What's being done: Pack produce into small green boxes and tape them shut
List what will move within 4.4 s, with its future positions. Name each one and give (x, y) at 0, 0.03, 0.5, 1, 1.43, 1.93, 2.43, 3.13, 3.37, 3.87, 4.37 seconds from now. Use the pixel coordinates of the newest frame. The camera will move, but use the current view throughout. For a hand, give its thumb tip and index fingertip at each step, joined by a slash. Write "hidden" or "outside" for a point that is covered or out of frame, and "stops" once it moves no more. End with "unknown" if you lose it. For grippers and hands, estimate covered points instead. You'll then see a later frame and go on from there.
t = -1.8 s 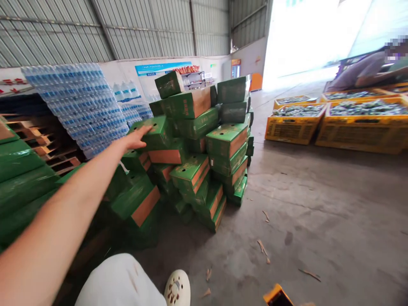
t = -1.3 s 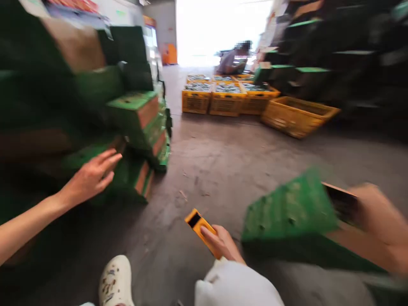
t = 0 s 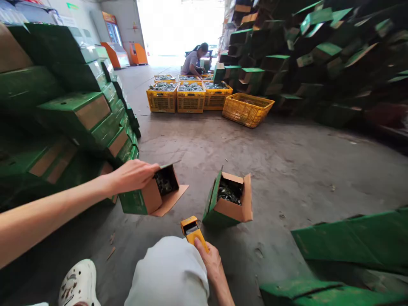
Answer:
yellow tape dispenser: (194, 234) (193, 232) (191, 215) (174, 207) (173, 208) (176, 201) (168, 199) (158, 197) (157, 199) (157, 199) (153, 206)
small green cardboard box: (152, 192) (150, 193) (145, 225) (147, 227) (147, 226) (148, 224) (146, 228) (145, 225) (144, 226) (145, 226) (145, 237)
left hand: (153, 172)/(156, 170) (151, 175)/(155, 173) (129, 214)/(131, 213) (139, 224)/(129, 214) (131, 206)/(131, 212) (137, 223)/(127, 218) (137, 217)/(132, 214) (138, 230)/(131, 213) (150, 237)/(142, 215) (153, 230)/(147, 209) (147, 250)/(147, 220)
right hand: (196, 237)/(198, 252) (196, 236)/(197, 250) (186, 218)/(192, 225) (159, 221)/(172, 215) (161, 222)/(172, 216) (171, 203)/(177, 207) unknown

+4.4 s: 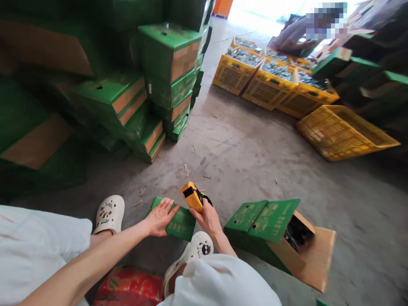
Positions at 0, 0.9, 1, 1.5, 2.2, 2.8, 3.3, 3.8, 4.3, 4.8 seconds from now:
yellow tape dispenser: (194, 197) (172, 219) (171, 217) (173, 217) (167, 214) (167, 214) (175, 217) stops
small green cardboard box: (174, 218) (171, 216) (170, 215) (171, 220) (169, 218) (166, 217) (166, 217) (166, 217) (166, 217) (171, 221)
left hand: (172, 230)/(180, 203) (163, 220)/(159, 191) (162, 224)/(160, 192) (159, 229)/(170, 198) (159, 220)/(164, 192) (158, 202)/(158, 204) (139, 194)/(138, 197) (141, 197)/(142, 199) (145, 201)/(148, 192) (158, 229)/(171, 198)
right hand: (193, 207)/(199, 206) (170, 218)/(176, 224) (169, 218)/(176, 224) (171, 216)/(179, 223) (165, 215)/(172, 219) (163, 214)/(169, 219) (172, 217)/(183, 222) stops

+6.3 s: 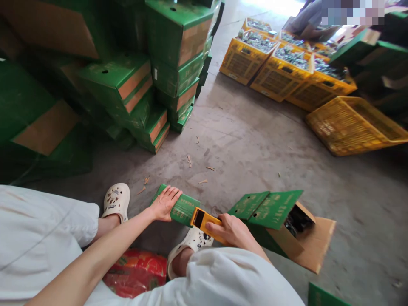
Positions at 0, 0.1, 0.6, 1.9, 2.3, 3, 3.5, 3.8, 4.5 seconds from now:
yellow tape dispenser: (208, 224) (209, 223) (206, 221) (219, 217) (202, 202) (210, 206) (211, 200) (204, 197) (179, 190)
small green cardboard box: (178, 206) (179, 205) (173, 205) (175, 198) (176, 191) (176, 191) (176, 191) (177, 192) (163, 185)
left hand: (175, 216)/(183, 193) (175, 216)/(183, 193) (185, 224)/(196, 200) (175, 211)/(181, 185) (181, 182)/(179, 182) (162, 177)/(159, 180) (162, 178)/(158, 181) (168, 179)/(162, 176) (155, 189)/(146, 172)
right hand: (209, 224)/(218, 230) (208, 222)/(217, 226) (206, 221)/(214, 223) (217, 212)/(224, 222) (201, 202)/(207, 209) (209, 205)/(217, 210) (207, 200)/(219, 204) (197, 197)/(209, 201) (177, 189)/(185, 195)

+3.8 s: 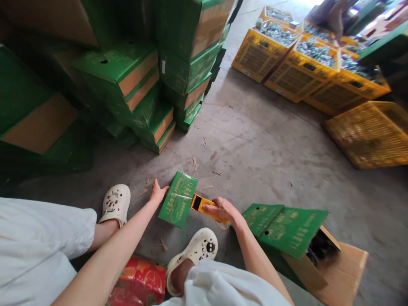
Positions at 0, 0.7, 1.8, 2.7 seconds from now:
yellow tape dispenser: (208, 208) (181, 200) (198, 227) (201, 221)
small green cardboard box: (178, 199) (164, 193) (164, 183) (175, 199)
left hand: (169, 184)/(163, 179) (156, 195)/(146, 176) (158, 202)/(156, 175) (161, 200)/(159, 182)
right hand: (200, 207)/(213, 212) (179, 199)/(188, 204) (197, 224)/(201, 232) (196, 220)/(204, 226)

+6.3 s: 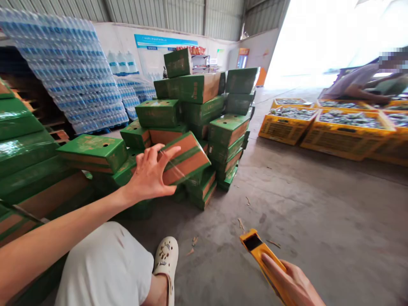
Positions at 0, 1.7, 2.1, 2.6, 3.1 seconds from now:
yellow tape dispenser: (265, 259) outside hidden hidden outside
small green cardboard box: (183, 159) hidden hidden hidden (188, 143)
right hand: (263, 255)/(273, 279) outside unknown

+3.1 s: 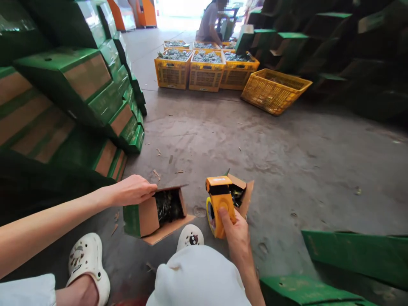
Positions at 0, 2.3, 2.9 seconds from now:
yellow tape dispenser: (220, 205) (185, 213) (185, 213)
small green cardboard box: (156, 212) (110, 234) (124, 224)
left hand: (152, 192)/(147, 196) (108, 213)/(117, 202) (120, 228)/(130, 209)

